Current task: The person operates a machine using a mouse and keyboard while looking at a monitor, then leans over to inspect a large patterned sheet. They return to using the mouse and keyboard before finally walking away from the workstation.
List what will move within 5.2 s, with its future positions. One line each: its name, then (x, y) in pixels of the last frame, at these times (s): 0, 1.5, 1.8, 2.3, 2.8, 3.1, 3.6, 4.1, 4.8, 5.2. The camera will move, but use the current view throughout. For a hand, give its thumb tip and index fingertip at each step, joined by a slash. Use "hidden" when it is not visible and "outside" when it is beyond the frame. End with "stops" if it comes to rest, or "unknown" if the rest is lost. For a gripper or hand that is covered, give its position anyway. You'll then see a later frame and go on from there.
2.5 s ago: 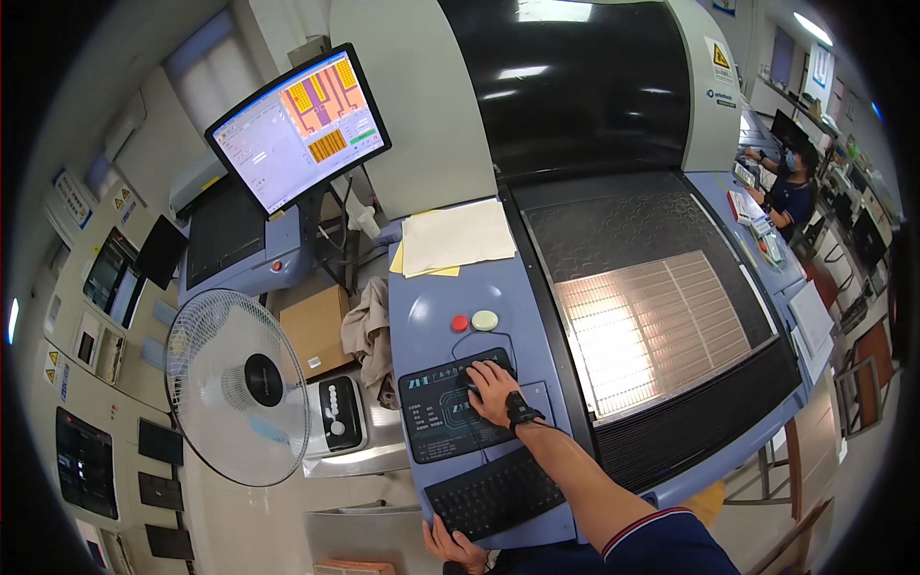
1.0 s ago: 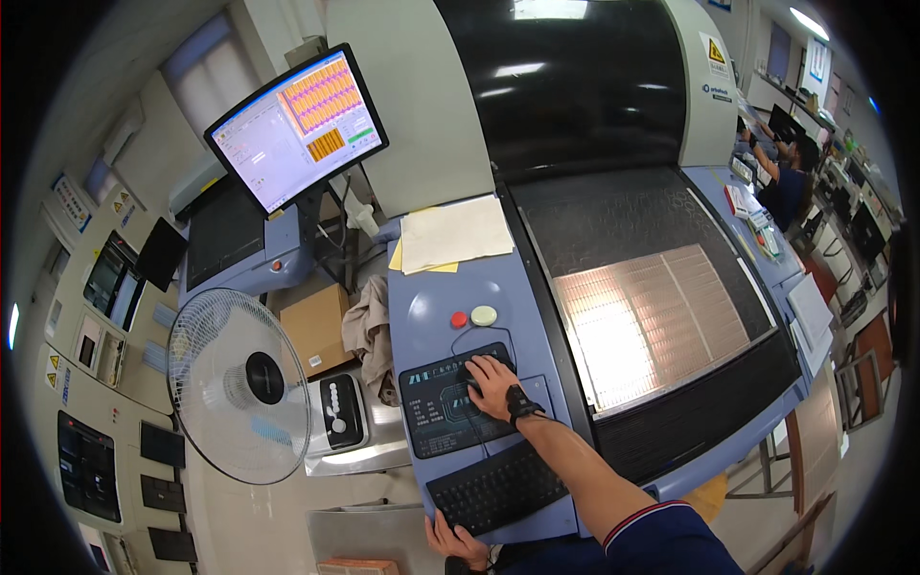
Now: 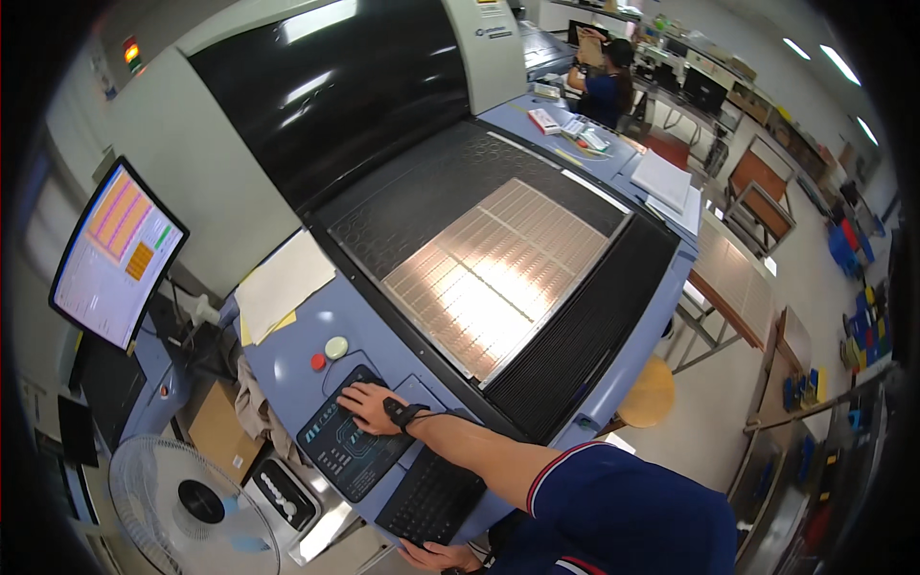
left hand: (425, 542)/(403, 540) (403, 527)/(381, 520) (398, 525)/(377, 520) (552, 518)/(541, 516) (589, 501)/(581, 492) (615, 501)/(601, 480) (635, 496)/(611, 485) (607, 494)/(606, 484) (596, 500)/(602, 490) (592, 501)/(600, 492)
right hand: (358, 419)/(341, 398) (577, 429)/(601, 395) (581, 437)/(602, 397) (603, 461)/(601, 458) (621, 454)/(617, 453) (654, 423)/(637, 442) (641, 434)/(632, 455) (642, 437)/(635, 453) (632, 445)/(626, 458) (625, 445)/(619, 459)

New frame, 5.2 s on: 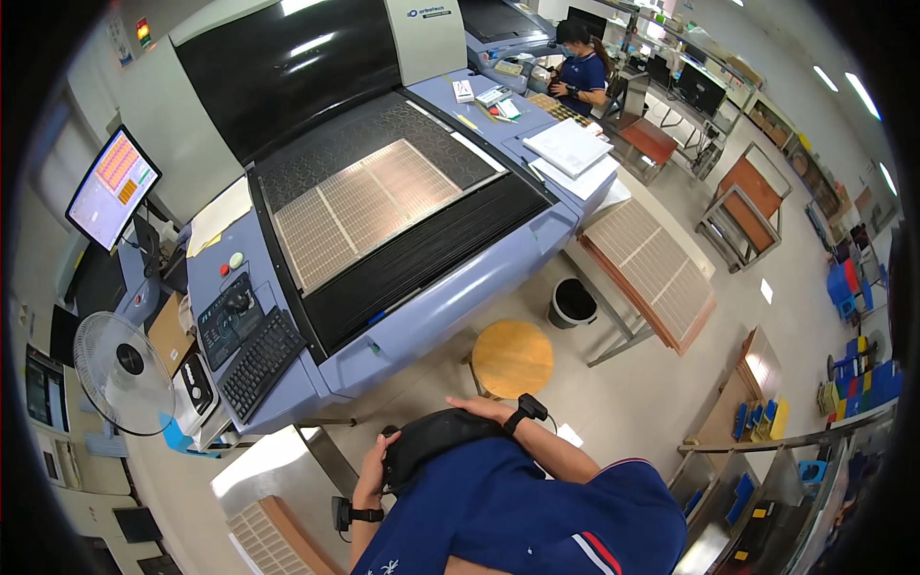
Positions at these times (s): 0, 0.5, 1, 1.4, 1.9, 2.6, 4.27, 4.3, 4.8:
left hand: (378, 434)/(402, 435) (372, 430)/(394, 431) (375, 447)/(381, 442) (380, 440)/(388, 438) (382, 448)/(390, 448) (385, 452)/(402, 451) (345, 470)/(354, 472) (338, 469)/(347, 470) (231, 443)/(224, 441)
right hand: (446, 399)/(455, 418) (439, 393)/(445, 409) (414, 397)/(430, 414) (415, 392)/(430, 410) (416, 402)/(433, 412) (426, 402)/(443, 412) (449, 402)/(456, 404) (450, 400)/(456, 403) (468, 313)/(471, 308)

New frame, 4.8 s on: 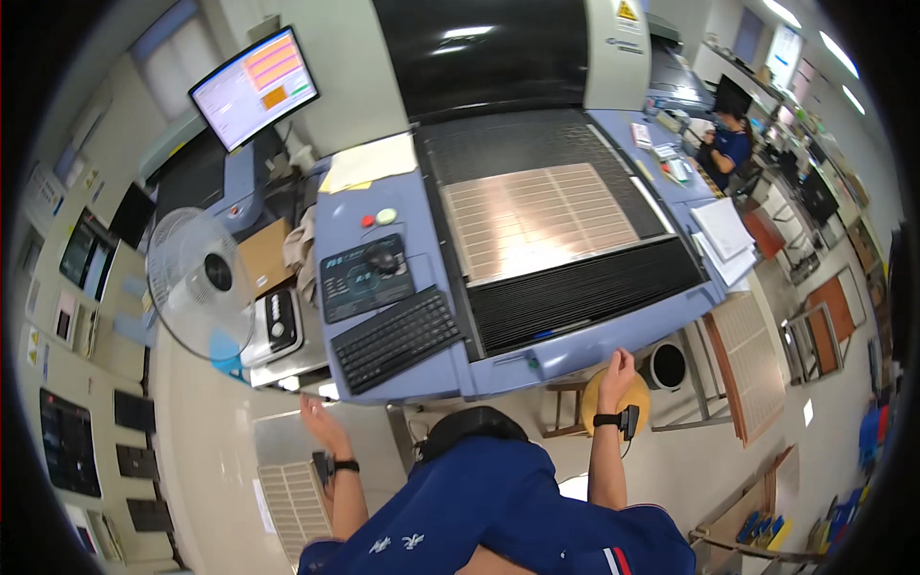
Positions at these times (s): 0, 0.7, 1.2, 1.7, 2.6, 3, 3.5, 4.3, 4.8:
left hand: (315, 400)/(305, 395) (359, 380)/(349, 366) stops
right hand: (615, 354)/(615, 350) (583, 347)/(606, 349) (585, 352)/(606, 351) (584, 351)/(606, 350) (580, 353)/(602, 351) (581, 354)/(603, 350) (583, 355)/(604, 352) (577, 350)/(600, 347) (396, 265)/(406, 243)

